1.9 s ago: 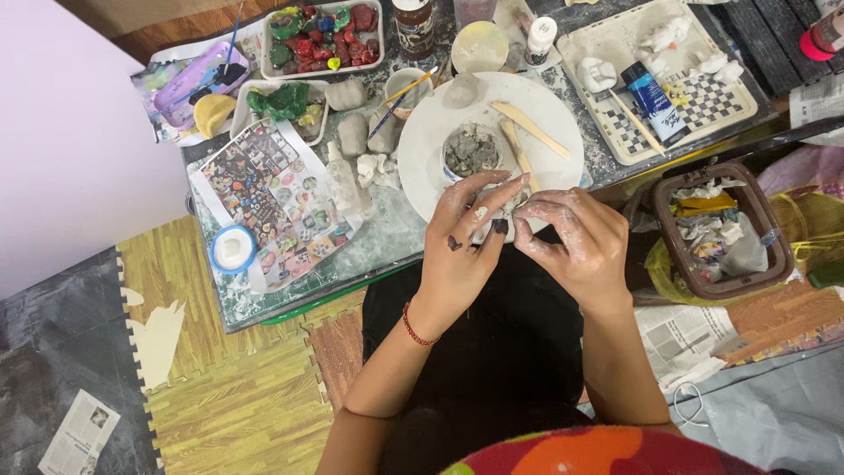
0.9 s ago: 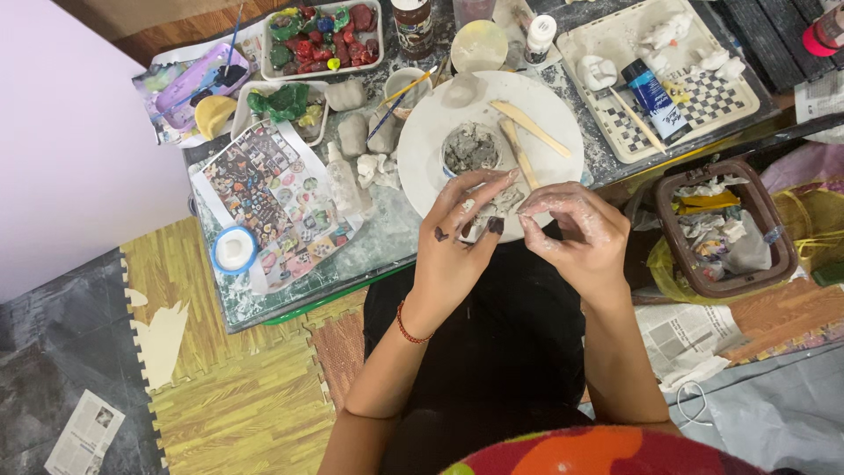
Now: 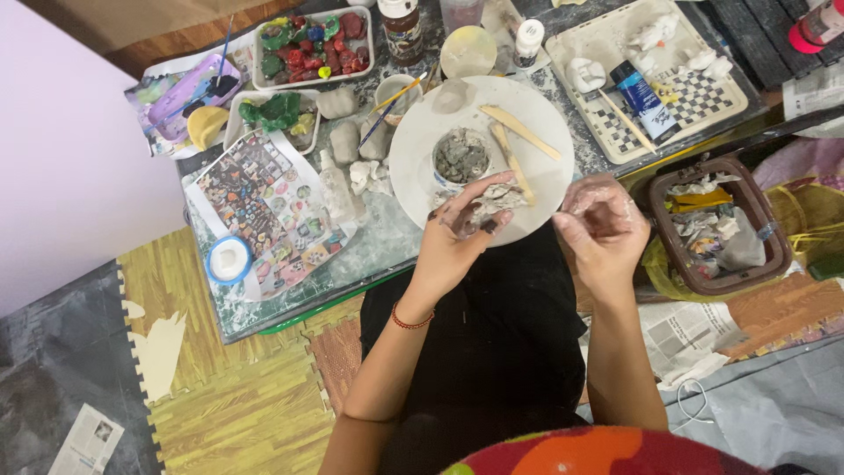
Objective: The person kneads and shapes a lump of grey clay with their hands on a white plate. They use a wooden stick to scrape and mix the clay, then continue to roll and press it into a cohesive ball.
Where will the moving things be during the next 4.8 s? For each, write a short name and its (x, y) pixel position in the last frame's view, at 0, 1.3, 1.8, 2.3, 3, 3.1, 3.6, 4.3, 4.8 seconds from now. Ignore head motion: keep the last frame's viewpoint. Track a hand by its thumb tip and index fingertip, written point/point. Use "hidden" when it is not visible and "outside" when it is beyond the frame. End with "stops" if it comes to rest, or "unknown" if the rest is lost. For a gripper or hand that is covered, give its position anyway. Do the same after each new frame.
large grey clay lump: (494, 203) (547, 178) (549, 206) (561, 204) (564, 197) (563, 197) (563, 194) (554, 177) (544, 169)
left hand: (508, 219)/(509, 180) (542, 195)/(553, 154) (549, 223)/(553, 184) (545, 211)/(564, 178) (549, 206)/(563, 175) (551, 206)/(563, 176) (547, 203)/(560, 173) (544, 183)/(557, 156) (535, 175)/(543, 150)
right hand: (554, 214)/(577, 213) (604, 172)/(608, 157) (576, 210)/(583, 199) (593, 201)/(598, 194) (567, 213)/(585, 207) (568, 213)/(586, 207) (567, 217)/(588, 212) (592, 198)/(608, 200) (587, 165)/(586, 158)

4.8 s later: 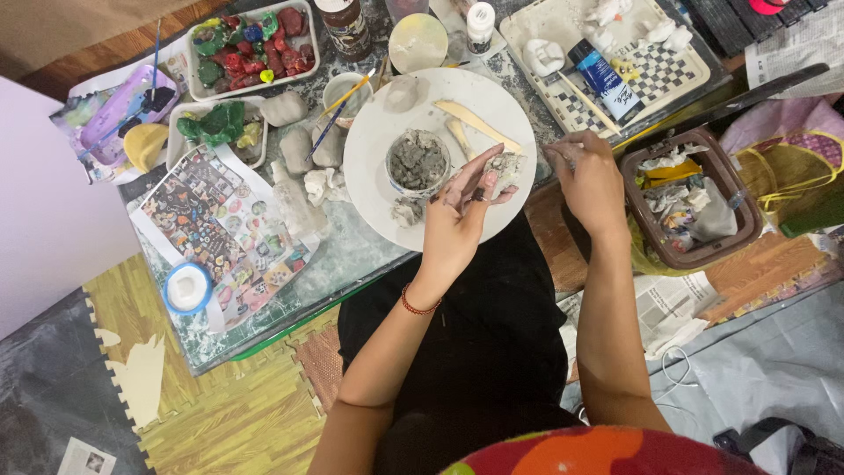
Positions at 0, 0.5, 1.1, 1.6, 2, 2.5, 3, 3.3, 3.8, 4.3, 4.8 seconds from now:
large grey clay lump: (502, 170) (501, 170) (500, 170) (501, 168) (498, 168) (465, 202) (472, 208) (477, 212) (509, 207) (488, 224) (459, 244)
left hand: (493, 178)/(500, 150) (492, 178)/(501, 149) (492, 181)/(498, 149) (492, 179)/(499, 149) (486, 177)/(497, 149) (449, 179)/(466, 181) (473, 202)/(487, 189) (450, 233)/(460, 163) (419, 232)/(364, 199) (441, 217)/(389, 194) (421, 222)/(399, 201)
right hand: (552, 156)/(551, 148) (557, 160)/(551, 146) (548, 147)/(555, 150) (550, 153)/(561, 149) (557, 141)/(566, 150) (496, 186)/(478, 157) (478, 222)/(459, 182) (512, 185)/(479, 179) (545, 166)/(521, 209) (483, 194)/(480, 212) (439, 255)/(448, 233)

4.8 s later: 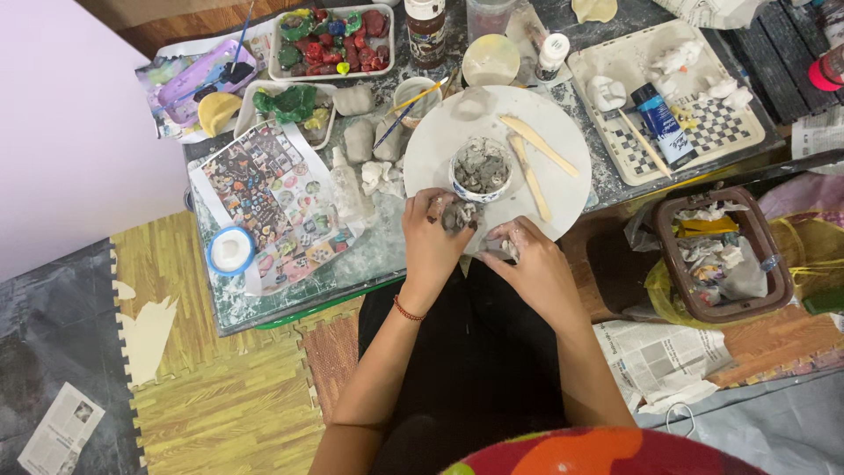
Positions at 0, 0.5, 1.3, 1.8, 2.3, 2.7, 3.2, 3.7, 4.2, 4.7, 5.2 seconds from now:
large grey clay lump: (508, 248) (506, 247) (532, 215) (547, 193) (528, 178) (530, 173) (530, 166) (566, 150) (536, 152) (489, 161) (543, 137)
small grey clay scraps: (458, 215) (456, 215) (422, 204) (461, 180) (503, 176) hidden hidden hidden hidden hidden hidden
left hand: (471, 223)/(455, 199) (464, 225)/(453, 204) (432, 210)/(430, 186) (472, 195)/(476, 158) (524, 195)/(531, 173) (536, 173)/(542, 152) (523, 182)/(516, 132) (542, 156)/(544, 105) (491, 153)/(447, 107) (463, 120)/(475, 170) (478, 138)/(551, 95)
right hand: (487, 256)/(498, 236) (488, 249)/(494, 239) (514, 216)/(514, 209) (580, 152)/(564, 199) (573, 144)/(519, 129) (582, 141)/(521, 118) (554, 140)/(518, 121) (556, 119)/(534, 118) (582, 126)/(542, 143) (592, 168)/(568, 103) (512, 182)/(563, 118)

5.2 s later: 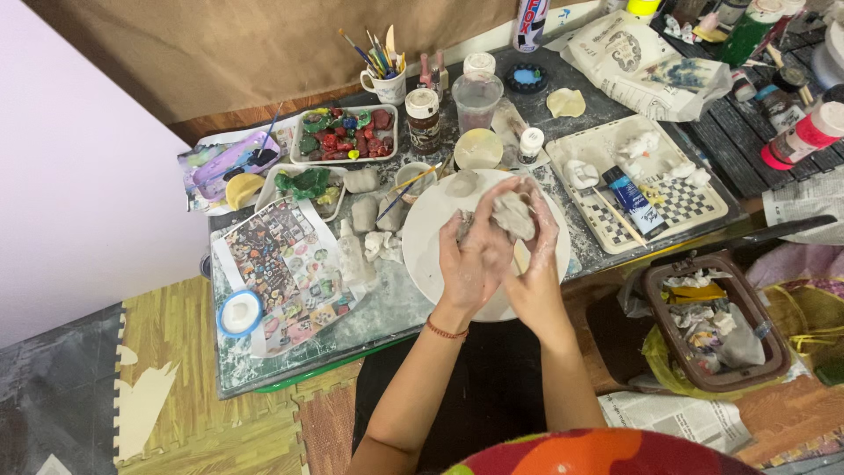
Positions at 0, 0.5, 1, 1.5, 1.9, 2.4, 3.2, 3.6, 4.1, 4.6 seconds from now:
large grey clay lump: (513, 215) (517, 253) (523, 265) (515, 255) (526, 260) (526, 252) (554, 269) (534, 241) (459, 236) (407, 242)
left hand: (459, 215)/(516, 183) (517, 250)/(525, 223) (523, 241)/(545, 243) (529, 258)/(542, 233) (516, 244)/(552, 214) (526, 261)/(504, 241) (537, 266)/(535, 255) (497, 230)/(510, 232) (446, 219)/(448, 225) (404, 213)/(411, 235)
right hand: (491, 252)/(529, 200) (512, 266)/(514, 233) (521, 267)/(510, 251) (538, 267)/(506, 277) (555, 255)/(514, 238) (541, 258)/(520, 245) (561, 264)/(544, 248) (535, 228)/(530, 228) (485, 263)/(511, 222) (519, 236)/(523, 228)

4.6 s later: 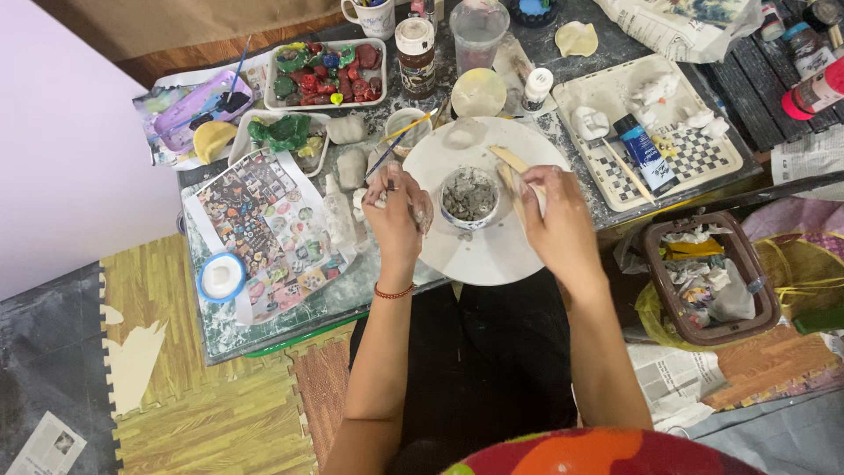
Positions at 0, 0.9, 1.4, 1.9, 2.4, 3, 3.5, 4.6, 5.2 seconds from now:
large grey clay lump: (400, 201) (429, 177) (428, 173) stops
wooden spatula with a flared tip: (510, 186) (547, 176) (538, 211) (508, 221) (511, 229) (522, 233) (538, 214) (540, 226) (522, 234)
left hand: (395, 167)/(403, 192) (432, 178)/(436, 145) (501, 243)/(462, 157) (523, 229)/(497, 172) (507, 218)/(495, 183) (495, 210)/(505, 199) (524, 225)/(495, 171) (521, 219)/(501, 182) (489, 204)/(488, 196)
right hand: (523, 193)/(528, 183) (573, 200)/(567, 202) (554, 222)/(534, 221) (539, 242)/(542, 246) (547, 252)/(548, 255) (557, 257)/(556, 256) (543, 249)/(549, 240) (536, 265)/(529, 252) (530, 274)/(523, 261)

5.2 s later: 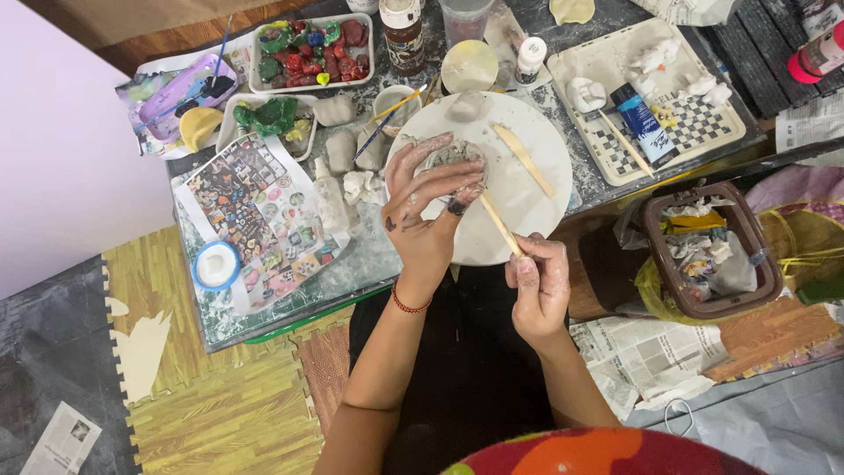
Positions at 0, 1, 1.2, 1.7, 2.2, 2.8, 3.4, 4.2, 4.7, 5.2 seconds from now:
large grey clay lump: (407, 145) (407, 145) (407, 145) (407, 145) (407, 145) (413, 155) (406, 158) (393, 162) (403, 186) (395, 186)
wooden spatula with a flared tip: (498, 222) (520, 229) (524, 231) (513, 216) (507, 213) (511, 216) (521, 208) (526, 186) (518, 206) (580, 190)
left hand: (478, 189)/(476, 180) (507, 206)/(500, 178) (502, 207)/(505, 184) (478, 194)/(489, 171) (414, 157)/(416, 147) (415, 172)/(409, 131) (412, 166)/(399, 148) (409, 171)/(402, 147) (396, 177)/(409, 170) (407, 180)/(385, 142)
right hand: (524, 259)/(517, 246) (548, 263)/(529, 259) (551, 267)/(533, 261) (539, 250)/(524, 247) (534, 245)/(517, 244) (539, 245)/(521, 244) (551, 238)/(535, 239) (554, 202)/(551, 188) (550, 222)/(541, 213) (572, 196)/(574, 183)

